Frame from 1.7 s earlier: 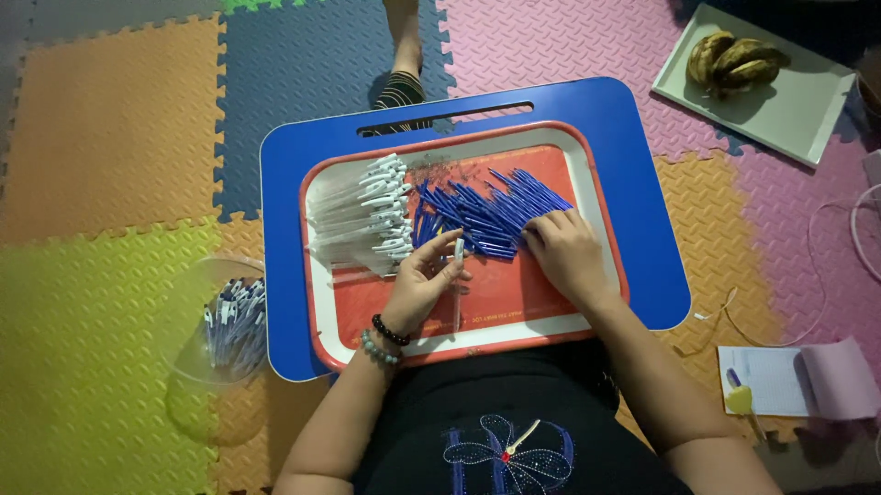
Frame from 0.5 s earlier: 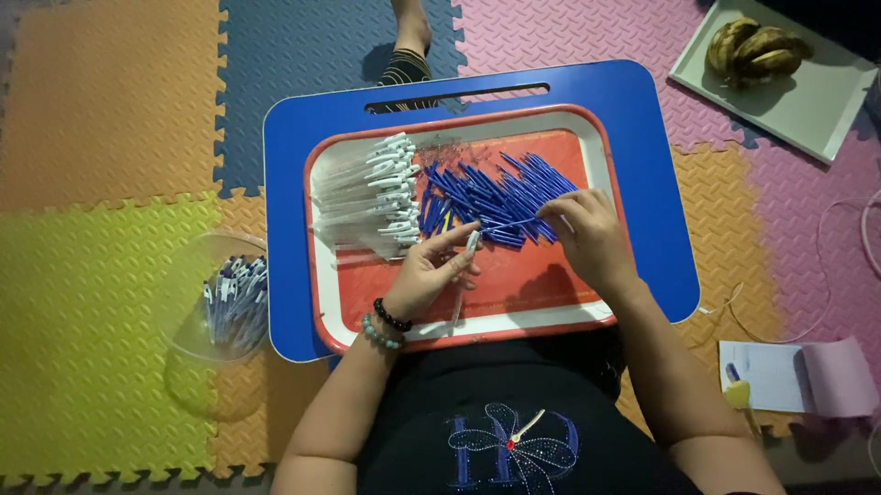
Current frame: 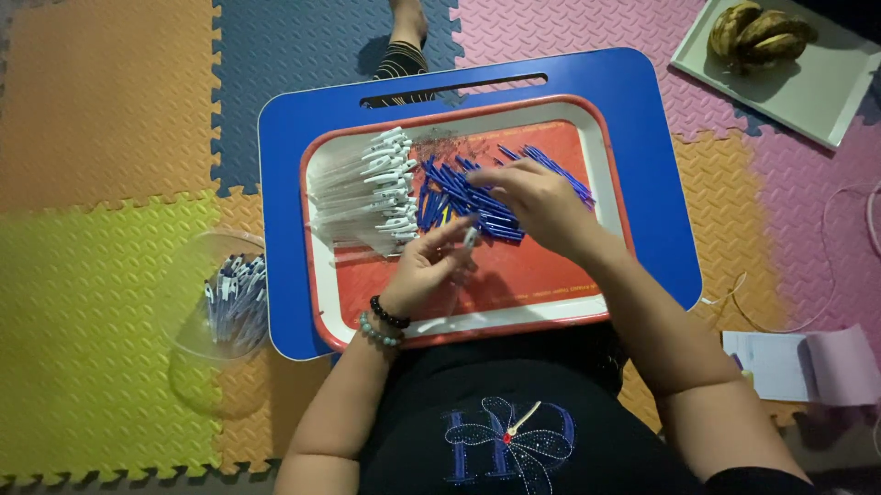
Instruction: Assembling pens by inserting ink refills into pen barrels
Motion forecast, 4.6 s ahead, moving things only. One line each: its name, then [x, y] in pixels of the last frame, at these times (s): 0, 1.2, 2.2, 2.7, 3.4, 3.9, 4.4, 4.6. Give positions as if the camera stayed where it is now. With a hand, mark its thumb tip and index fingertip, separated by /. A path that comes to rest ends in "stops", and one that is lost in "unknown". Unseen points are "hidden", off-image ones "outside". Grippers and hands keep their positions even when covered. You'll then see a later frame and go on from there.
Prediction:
clear pen barrel with white clip: [463, 261] [459, 260] [460, 261] [458, 260] [459, 258] [469, 235] stops
blue ink refill: [479, 195] [477, 217] [474, 220] [473, 217] hidden hidden hidden hidden
left hand: [468, 249]/[470, 217] [465, 246]/[467, 220] [469, 247]/[468, 227] [466, 246]/[467, 227] [464, 242]/[466, 224] [467, 249]/[471, 234] stops
right hand: [492, 186]/[476, 181] [491, 211]/[485, 206] [476, 204]/[473, 193] [478, 199]/[477, 183] [477, 207]/[473, 197] [496, 186]/[497, 185] [494, 193]/[491, 192] [496, 194]/[491, 191]

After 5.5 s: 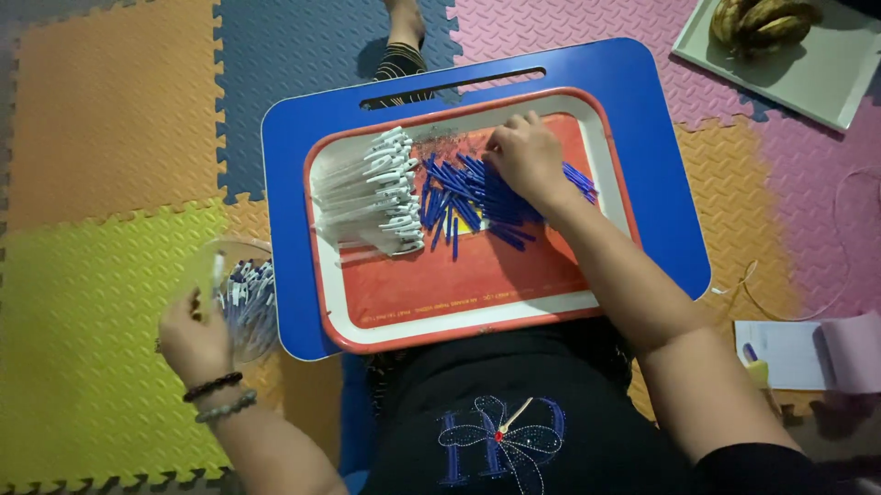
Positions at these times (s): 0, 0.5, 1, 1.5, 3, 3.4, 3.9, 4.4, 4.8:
clear pen barrel with white clip: hidden [389, 247] [466, 233] [471, 249] [462, 260] [468, 264] [470, 269] stops
blue ink refill: hidden hidden hidden hidden hidden [505, 233] [512, 190] hidden hidden
left hand: [215, 295]/[194, 286] [389, 254]/[399, 234] [465, 235]/[468, 205] [470, 244]/[472, 221] [464, 243]/[463, 207] [477, 253]/[478, 222] stops
right hand: [485, 151]/[494, 149] [478, 198]/[475, 189] [476, 202]/[480, 183] [471, 221]/[471, 208] [528, 203]/[531, 195] [514, 242]/[507, 232] [508, 195]/[514, 171] [501, 178]/[521, 135] [496, 182]/[517, 140]

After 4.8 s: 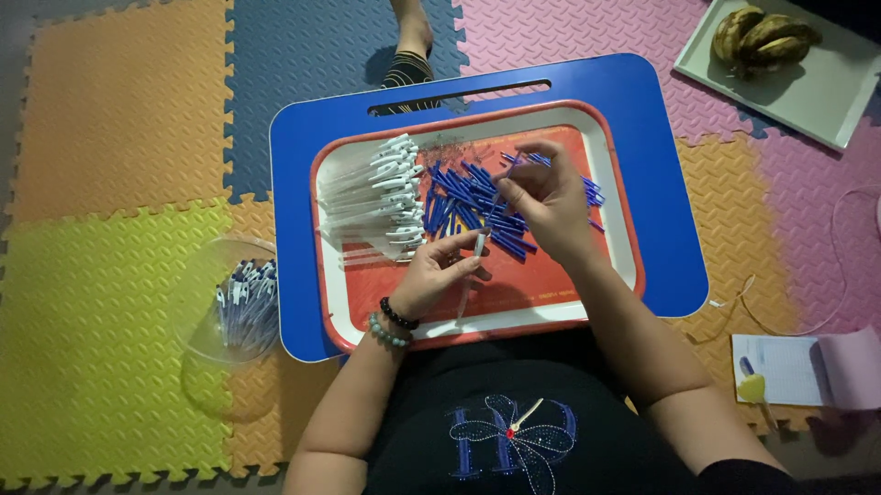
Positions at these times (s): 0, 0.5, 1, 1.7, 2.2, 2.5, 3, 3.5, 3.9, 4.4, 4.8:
clear pen barrel with white clip: [471, 274] [465, 259] [467, 262] [471, 269] [470, 267] [472, 270] [466, 268] [471, 275] [387, 254] [223, 284] hidden
blue ink refill: hidden hidden [495, 217] [491, 224] [485, 224] [487, 230] [466, 271] [470, 277] hidden hidden hidden
left hand: [479, 260]/[484, 231] [465, 244]/[465, 205] [468, 248]/[475, 220] [476, 256]/[484, 232] [474, 251]/[481, 230] [476, 250]/[482, 230] [472, 251]/[481, 233] [476, 256]/[488, 240] [400, 251]/[397, 214] [232, 279]/[217, 269] [382, 263]/[379, 254]
right hand: [500, 185]/[521, 145] [527, 247]/[531, 239] [509, 220]/[508, 211] [493, 209]/[492, 197] [487, 217]/[486, 214] [484, 223]/[485, 220] [489, 213]/[487, 205] [609, 189]/[616, 163] [609, 186]/[616, 163] [481, 149]/[484, 152] [488, 155]/[497, 160]

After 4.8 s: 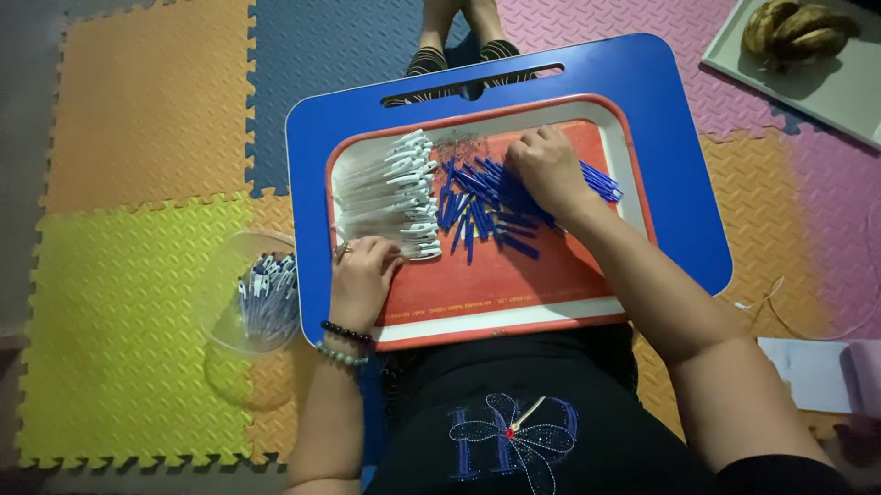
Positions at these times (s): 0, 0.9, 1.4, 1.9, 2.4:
clear pen barrel with white clip: [395, 256] [460, 240] [477, 236] [463, 238] [475, 247]
left hand: [401, 260]/[398, 251] [458, 249]/[467, 237] [475, 241]/[481, 231] [471, 239]/[470, 214] [476, 251]/[477, 221]
right hand: [510, 152]/[519, 158] [492, 203]/[493, 183] [493, 205]/[495, 191] [597, 185]/[603, 180] [567, 183]/[563, 182]

